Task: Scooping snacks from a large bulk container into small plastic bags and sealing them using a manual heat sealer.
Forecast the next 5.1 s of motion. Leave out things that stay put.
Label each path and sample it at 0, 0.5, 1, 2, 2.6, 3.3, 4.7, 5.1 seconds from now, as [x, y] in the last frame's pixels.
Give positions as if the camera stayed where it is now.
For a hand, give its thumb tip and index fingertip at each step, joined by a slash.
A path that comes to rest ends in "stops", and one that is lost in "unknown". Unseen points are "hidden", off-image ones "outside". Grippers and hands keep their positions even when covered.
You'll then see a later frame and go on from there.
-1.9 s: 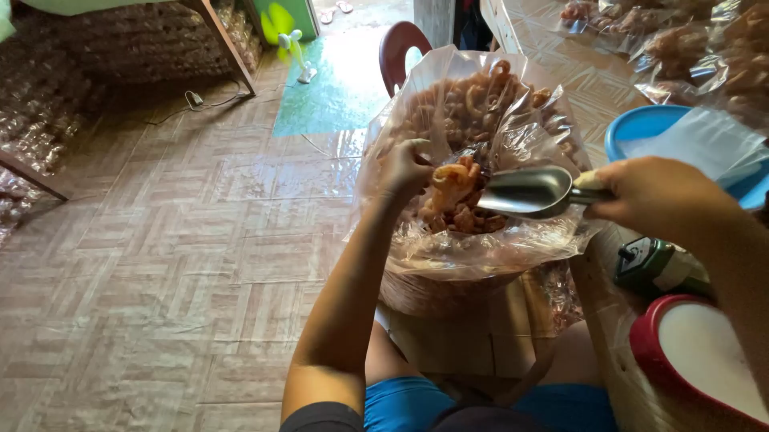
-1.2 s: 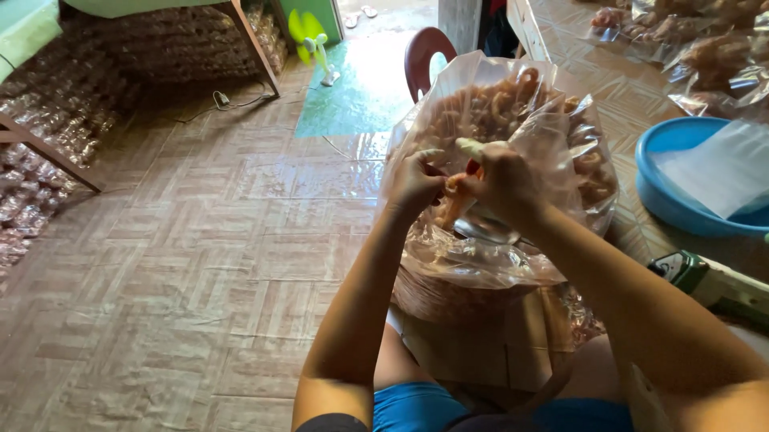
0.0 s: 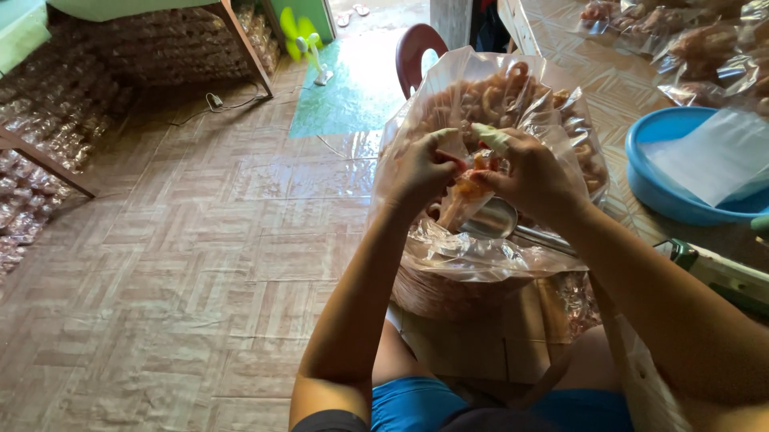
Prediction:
small clear plastic bag: [463, 198] [456, 197] [447, 181] [596, 212] outside outside [704, 286] [764, 336]
left hand: [452, 169]/[451, 130] [446, 173]/[443, 138] [422, 164]/[422, 131] [600, 212]/[613, 162] outside outside [641, 230]/[628, 219] [709, 263]/[703, 252]
right hand: [463, 177]/[479, 142] [455, 187]/[473, 175] [477, 161]/[481, 134] [624, 159]/[613, 92] outside outside [718, 221]/[712, 211] outside

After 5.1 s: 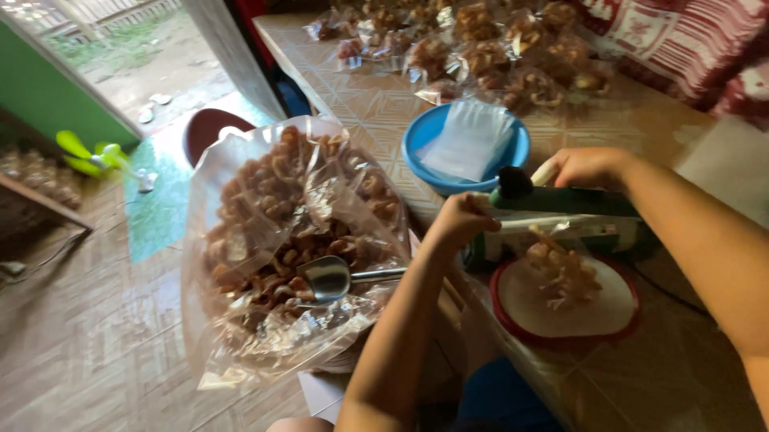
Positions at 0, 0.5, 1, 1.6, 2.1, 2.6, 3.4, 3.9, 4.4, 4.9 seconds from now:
small clear plastic bag: [555, 262] [559, 281] [551, 274] [554, 273] [561, 270] [567, 274] hidden hidden hidden hidden
small clear plastic bag: hidden hidden hidden hidden hidden hidden hidden [477, 140] [425, 132] [208, 264]
green heat sealer with lever: [559, 222] [555, 231] [565, 230] [562, 223] [566, 219] [577, 225] [522, 228] stops
left hand: [497, 227]/[490, 220] [501, 214]/[500, 201] [517, 209]/[509, 200] [526, 159]/[502, 183] [526, 155]/[509, 186] [535, 157]/[514, 186] [455, 168]/[472, 159] [449, 157]/[467, 143] [393, 114]/[399, 102] [178, 258]/[163, 264]
right hand: [552, 213]/[538, 206] [552, 217]/[529, 212] [545, 195]/[545, 193] [549, 191]/[561, 195] [586, 280]/[577, 239] [558, 282]/[553, 236] [542, 146]/[548, 95] [542, 155]/[549, 118] [499, 185]/[495, 163] [370, 292]/[374, 282]

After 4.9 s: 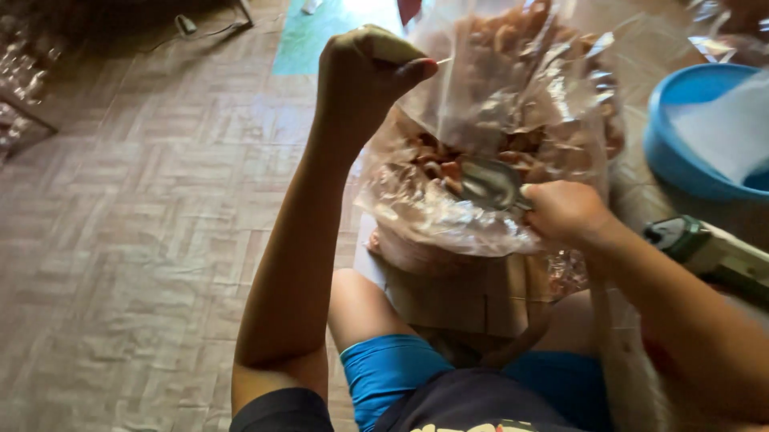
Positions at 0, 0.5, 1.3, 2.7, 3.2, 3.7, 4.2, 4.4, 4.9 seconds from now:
metal scoop: [499, 187] [477, 160] [501, 155] [537, 127] [487, 190] stops
small clear plastic bag: [463, 90] [408, 122] [414, 103] [458, 147] [477, 119] [713, 158] outside outside outside
left hand: [442, 66]/[425, 64] [392, 107]/[398, 89] [403, 100]/[409, 83] [451, 118]/[456, 114] [473, 50]/outside outside outside outside outside
right hand: [527, 219]/[533, 213] [509, 174]/[509, 173] [519, 186]/[519, 160] [594, 143]/[598, 150] [507, 189]/[499, 160] outside outside outside outside

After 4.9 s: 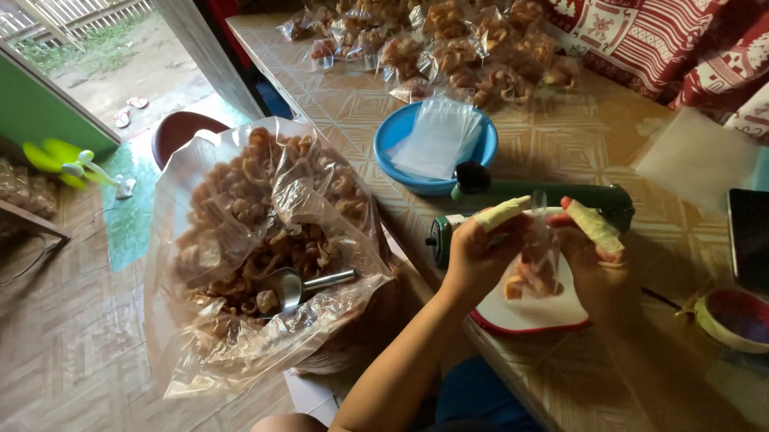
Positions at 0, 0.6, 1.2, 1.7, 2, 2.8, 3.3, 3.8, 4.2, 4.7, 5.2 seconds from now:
small clear plastic bag: [532, 258] [490, 265] [502, 258] [531, 276] [525, 271] [525, 268] [527, 261] [536, 271] [503, 251] hidden hidden
small clear plastic bag: hidden hidden hidden hidden hidden hidden hidden hidden hidden [443, 146] [436, 120]
green heat sealer with lever: [531, 216] [531, 216] [531, 216] [521, 226] [522, 227] [527, 211] [534, 215] [541, 219] [492, 221] stops
left hand: [525, 238]/[526, 204] [433, 228]/[432, 222] [441, 225]/[441, 196] [476, 215]/[475, 208] [478, 209]/[477, 199] [493, 154]/[479, 178] [493, 147]/[481, 182] [530, 131]/[501, 160] [438, 154]/[456, 137] [428, 185]/[435, 183] [421, 119]/[410, 103]
right hand: [561, 234]/[563, 206] [517, 208]/[510, 191] [483, 194]/[473, 191] [520, 209]/[500, 202] [522, 195]/[502, 190] [568, 225]/[589, 215] [529, 266]/[522, 228] [540, 285]/[521, 248] [547, 200]/[521, 189] [507, 160]/[513, 116] [505, 154]/[513, 121]

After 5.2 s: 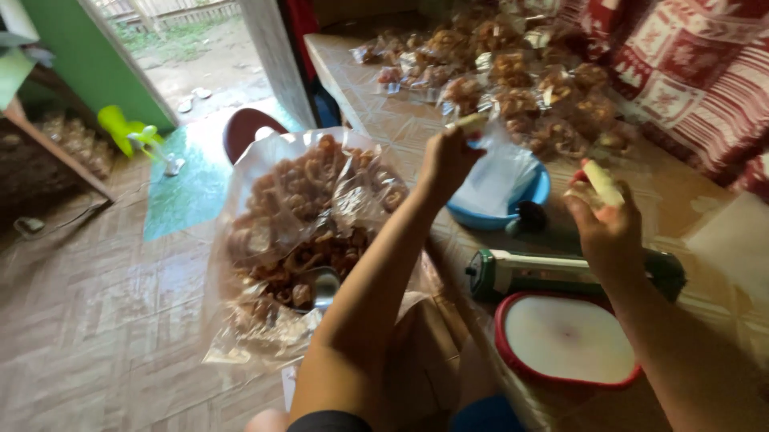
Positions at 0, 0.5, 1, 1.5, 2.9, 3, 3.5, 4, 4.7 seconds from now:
metal scoop: [324, 288] [334, 291] [325, 272] [336, 303] [375, 235] [371, 241] [356, 245] [338, 256] [333, 284]
small clear plastic bag: [499, 156] [313, 170] [200, 248] [214, 274] [289, 262] [290, 264] [320, 285] [330, 288] [270, 271]
left hand: [484, 152]/[477, 136] [274, 168]/[267, 153] [174, 252]/[175, 224] [194, 277]/[202, 242] [255, 265]/[268, 263] [292, 261]/[289, 251] [302, 281]/[319, 250] [319, 280]/[316, 275] [262, 262]/[268, 241]
right hand: [571, 197]/[583, 168] [375, 298]/[375, 295] [354, 245]/[355, 264] [367, 301]/[349, 309] [404, 255]/[394, 243] [401, 262]/[390, 244] [392, 248]/[397, 244] [371, 255]/[371, 239] [366, 291]/[370, 283]

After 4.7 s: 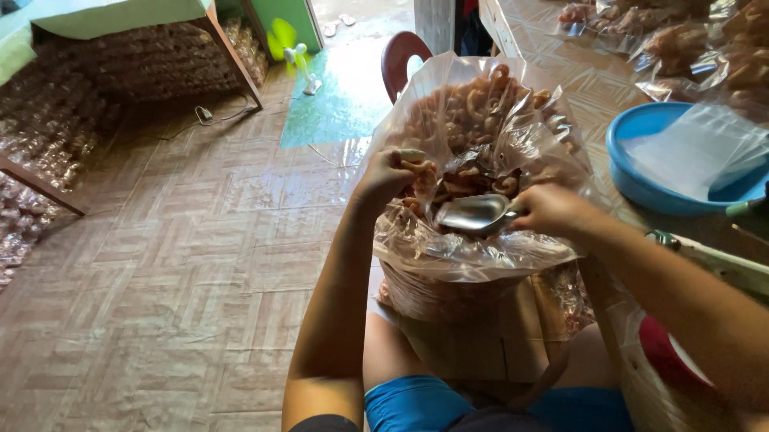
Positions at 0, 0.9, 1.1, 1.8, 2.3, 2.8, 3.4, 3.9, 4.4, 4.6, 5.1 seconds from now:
small clear plastic bag: [421, 186] [417, 166] [429, 171] [455, 187] [466, 174] [434, 167] [432, 182] [484, 189] [512, 195] [536, 186] [471, 160]
flat golden snack piece: hidden hidden hidden hidden hidden hidden [489, 194] [539, 156] [525, 193] [529, 182] hidden
left hand: [418, 176]/[425, 158] [398, 161]/[403, 124] [413, 172]/[419, 136] [446, 175]/[448, 143] [434, 130]/[449, 98] [446, 204]/[430, 195] [437, 219]/[424, 200] [460, 223]/[444, 167] [511, 232]/[491, 163] [533, 230]/[523, 164] [469, 196]/[447, 151]
right hand: [508, 232]/[513, 226] [487, 202]/[493, 193] [500, 191]/[499, 181] [476, 169]/[474, 130] [475, 149]/[469, 80] [467, 155]/[500, 115] [501, 200]/[505, 194] [566, 162]/[527, 77] [549, 185]/[552, 165] [584, 133]/[581, 121] [571, 181]/[571, 167]

